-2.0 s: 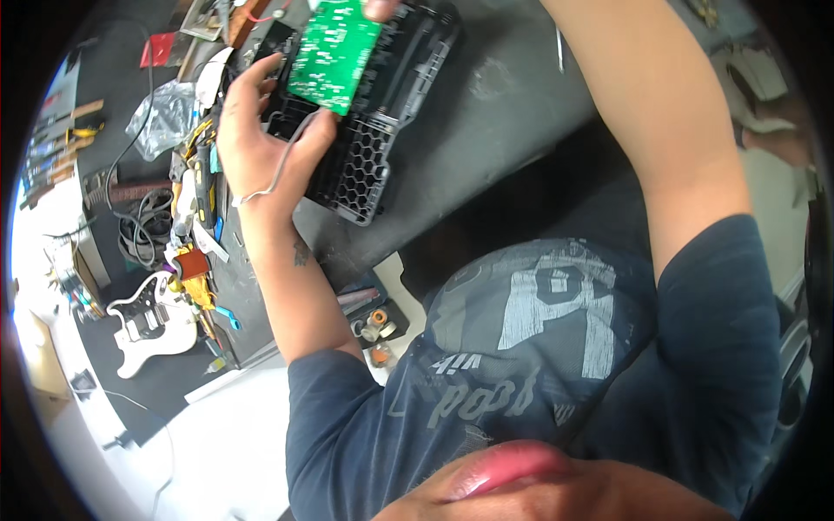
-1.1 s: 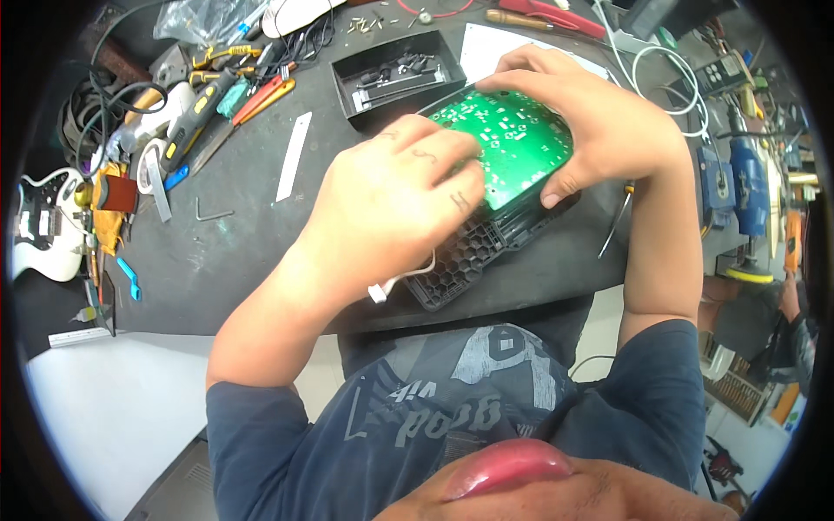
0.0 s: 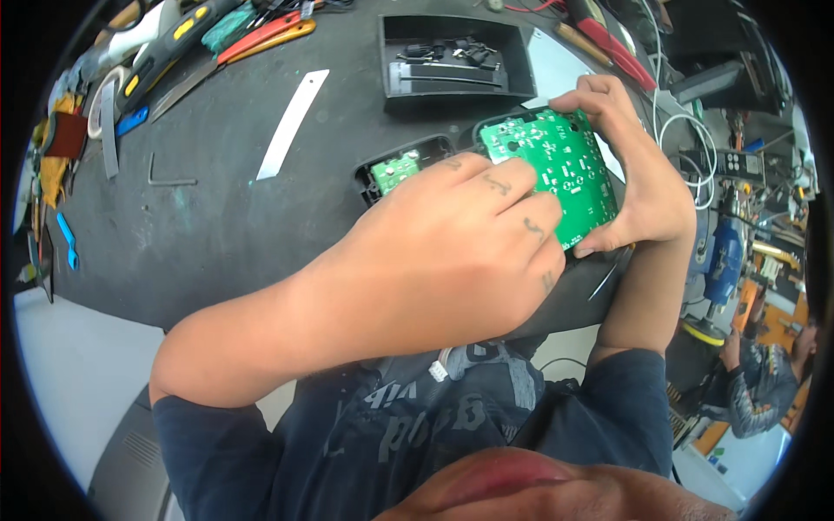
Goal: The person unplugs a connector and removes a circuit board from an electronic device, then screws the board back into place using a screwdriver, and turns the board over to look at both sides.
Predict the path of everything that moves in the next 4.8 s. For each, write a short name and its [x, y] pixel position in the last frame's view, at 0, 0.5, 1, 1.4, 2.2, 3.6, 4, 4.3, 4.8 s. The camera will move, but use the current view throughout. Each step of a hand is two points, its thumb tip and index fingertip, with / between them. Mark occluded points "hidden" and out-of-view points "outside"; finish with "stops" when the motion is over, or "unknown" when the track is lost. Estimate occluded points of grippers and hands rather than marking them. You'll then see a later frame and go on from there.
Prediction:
large green circuit board with ribbon cable: [553, 176] [552, 173] [537, 159] [527, 175] hidden [548, 113] [534, 119] [552, 137] [548, 138]
black plastic device housing: [511, 228] [511, 228] [489, 220] [480, 224] [477, 248] [483, 190] [487, 206] [488, 204] [492, 211]
left hand: [503, 257]/[515, 234] [445, 186]/[498, 121] [474, 167]/[508, 97] [450, 143]/[488, 99] [360, 47]/[404, 12] [396, 254]/[335, 149] [397, 260]/[372, 197] [394, 256]/[374, 207] [406, 265]/[386, 216]
right hand: [580, 248]/[562, 104] [573, 214]/[564, 94] [564, 224]/[557, 91] [552, 239]/[555, 107] [578, 245]/[577, 147] [602, 139]/[588, 102] [599, 147]/[569, 118] [603, 169]/[582, 139] [580, 153]/[551, 113]

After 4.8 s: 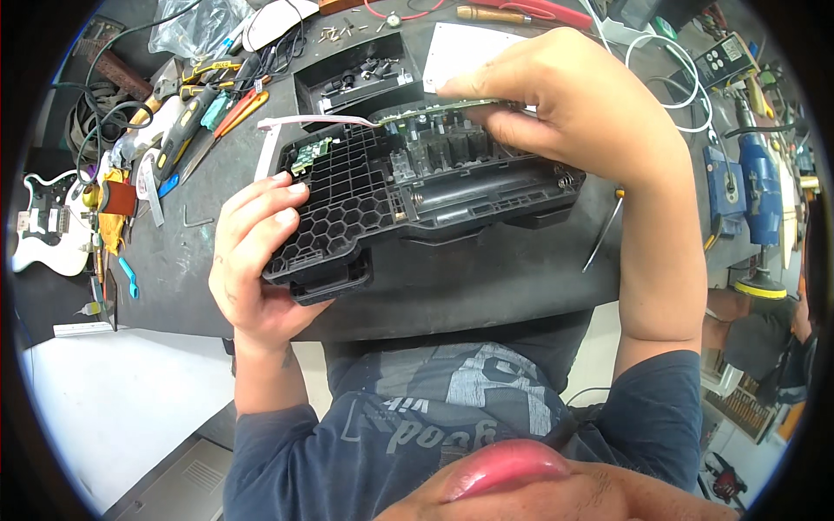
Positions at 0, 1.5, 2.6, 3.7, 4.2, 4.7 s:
large green circuit board with ribbon cable: [459, 109] [461, 116] [457, 109] [438, 92] [435, 89] [423, 78]
black plastic device housing: [407, 189] [409, 211] [396, 213] [398, 205] [398, 206] [389, 184]
left hand: [359, 258]/[294, 206] [360, 270]/[334, 236] [340, 292]/[331, 244] [345, 278]/[318, 229] [349, 270]/[313, 218] [340, 252]/[280, 183]
right hand: [502, 111]/[450, 86] [517, 116]/[461, 96] [518, 106]/[472, 88] [483, 81]/[454, 61] [486, 74]/[468, 57] [468, 51]/[470, 46]

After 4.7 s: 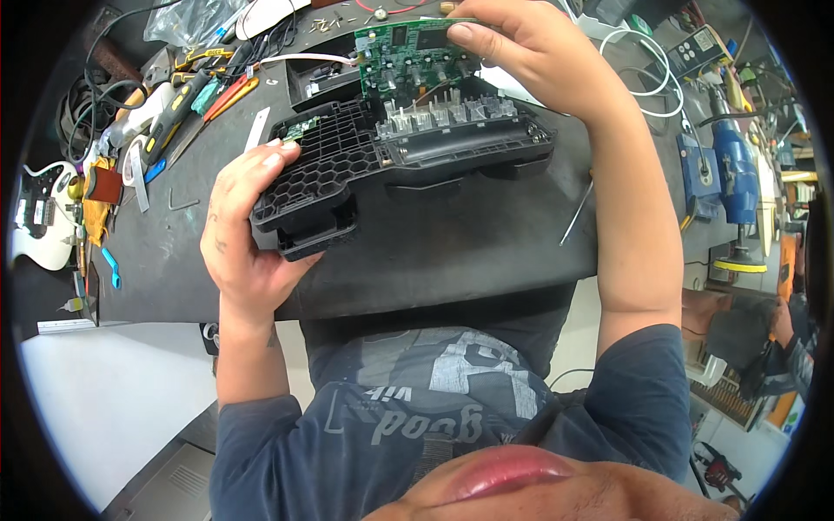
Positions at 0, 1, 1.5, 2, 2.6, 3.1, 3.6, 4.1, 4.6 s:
black plastic device housing: [384, 154] [391, 153] [393, 155] [395, 157] [394, 158] [391, 145] [392, 147] [396, 157] [399, 162]
left hand: [336, 220]/[283, 151] [338, 221]/[291, 156] [341, 223]/[293, 158] [347, 225]/[297, 160] [346, 227]/[299, 163] [349, 227]/[271, 138] [351, 230]/[282, 153] [335, 225]/[294, 167] [340, 230]/[300, 176]
right hand: [459, 36]/[461, 32] [469, 35]/[471, 39] [469, 34]/[474, 39] [464, 48]/[466, 43] [461, 42]/[471, 39] [448, 28]/[455, 16] [457, 29]/[465, 27] stops

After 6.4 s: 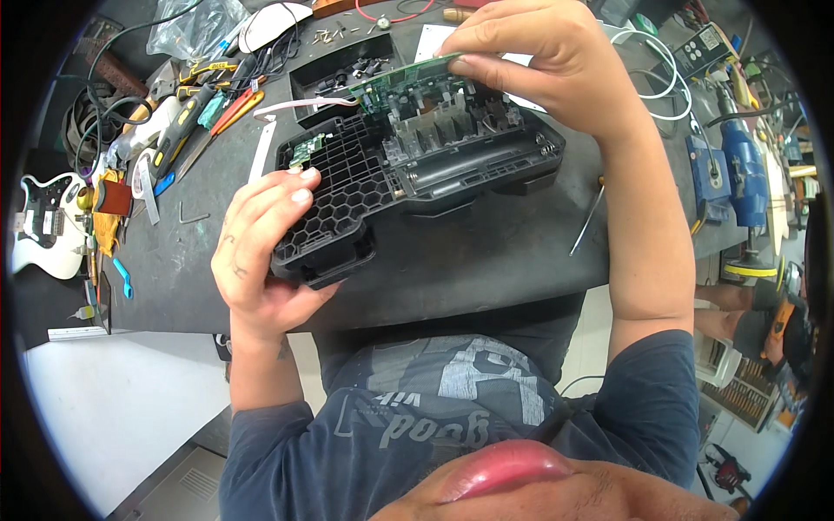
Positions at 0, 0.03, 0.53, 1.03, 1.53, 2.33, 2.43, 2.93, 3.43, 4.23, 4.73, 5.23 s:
large green circuit board with ribbon cable: [417, 83] [417, 83] [432, 85] [432, 97] [428, 87] [429, 90] [429, 90] [431, 95] [432, 97] [441, 106] [446, 108] [444, 99]
black plastic device housing: [394, 175] [392, 173] [394, 170] [401, 174] [395, 169] [398, 170] [397, 170] [397, 169] [397, 169] [400, 171] [404, 172] [410, 175]
left hand: [351, 255]/[307, 188] [350, 254]/[305, 187] [342, 248]/[307, 184] [351, 251]/[314, 185] [356, 252]/[310, 181] [357, 250]/[315, 183] [357, 250]/[316, 184] [356, 250]/[317, 183] [356, 250]/[318, 184] [353, 252]/[321, 187] [350, 251]/[330, 189] [357, 253]/[341, 198]
right hand: [465, 65]/[455, 50] [465, 67]/[453, 51] [478, 77]/[467, 65] [469, 101]/[462, 89] [473, 92]/[470, 84] [479, 91]/[473, 87] [479, 86]/[472, 83] [479, 96]/[473, 90] [481, 98]/[477, 93] [488, 104]/[484, 96] [477, 121]/[454, 76] [468, 110]/[458, 92]

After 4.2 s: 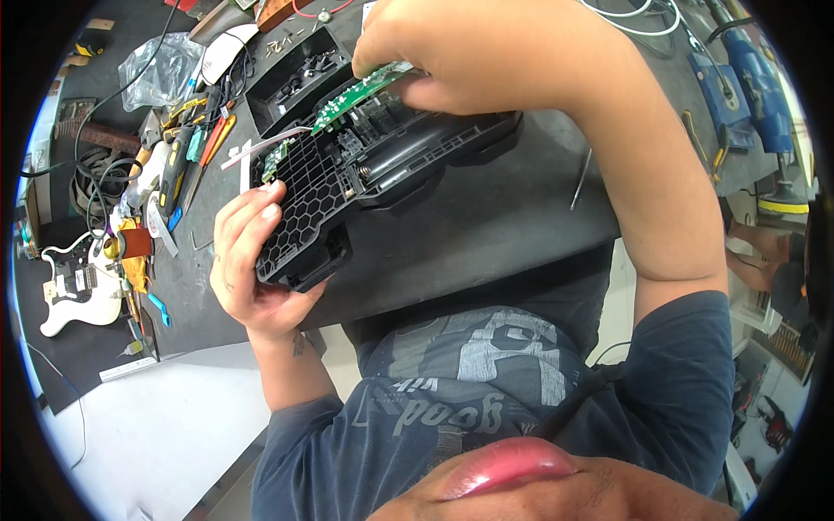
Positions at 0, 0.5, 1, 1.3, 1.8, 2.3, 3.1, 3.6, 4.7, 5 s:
large green circuit board with ribbon cable: [369, 89] [378, 88] [374, 80] [373, 74] [377, 72] [382, 76] [411, 127] [392, 125] [413, 141] [413, 140]
black plastic device housing: [354, 163] [358, 164] [363, 166] [365, 169] [374, 177] [374, 184] [395, 198] [391, 198] [403, 207] [380, 206]
left hand: [332, 250]/[276, 201] [330, 250]/[283, 201] [337, 251]/[297, 206] [335, 254]/[302, 210] [344, 255]/[310, 216] [335, 258]/[323, 237] [339, 276]/[340, 261] [337, 279]/[336, 263] [353, 324]/[339, 274] [285, 253]/[247, 205]
right hand: [416, 71]/[414, 63] [404, 93]/[382, 52] [390, 85]/[392, 67] [388, 67]/[382, 59] [386, 61]/[387, 56] [401, 72]/[395, 54] [500, 144]/[439, 85] [475, 143]/[454, 83] [525, 196]/[479, 134] [507, 187]/[427, 88]

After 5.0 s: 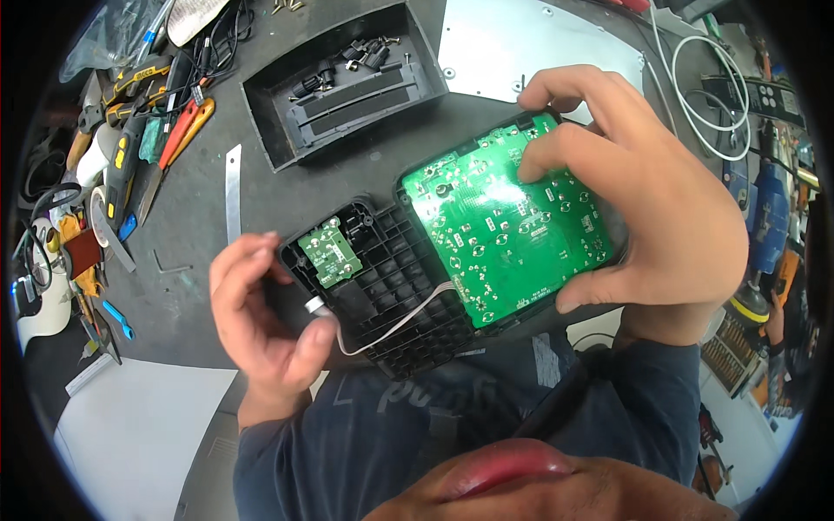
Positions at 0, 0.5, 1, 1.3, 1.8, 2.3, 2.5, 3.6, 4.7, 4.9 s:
large green circuit board with ribbon cable: [508, 219] [506, 250] [514, 229] stops
black plastic device housing: [437, 263] [438, 286] [456, 288] stops
screwdriver with yellow and black handle: [642, 224] [642, 224] [642, 224] [642, 224] [640, 165] [510, 196] [517, 189] [490, 216] [494, 209] [496, 245]
left hand: [329, 325]/[252, 249] [281, 263]/[273, 211] [401, 314]/[389, 295] [457, 295]/[471, 283] [462, 293]/[477, 268] [473, 138]/[473, 108] [464, 137]/[466, 115] [463, 158]/[472, 133] [478, 165]/[472, 151] [474, 164]/[468, 151]
right hand: [581, 287]/[551, 173] [571, 271]/[546, 181] [582, 225]/[597, 121] [571, 234]/[590, 182] [658, 139]/[693, 121] unknown

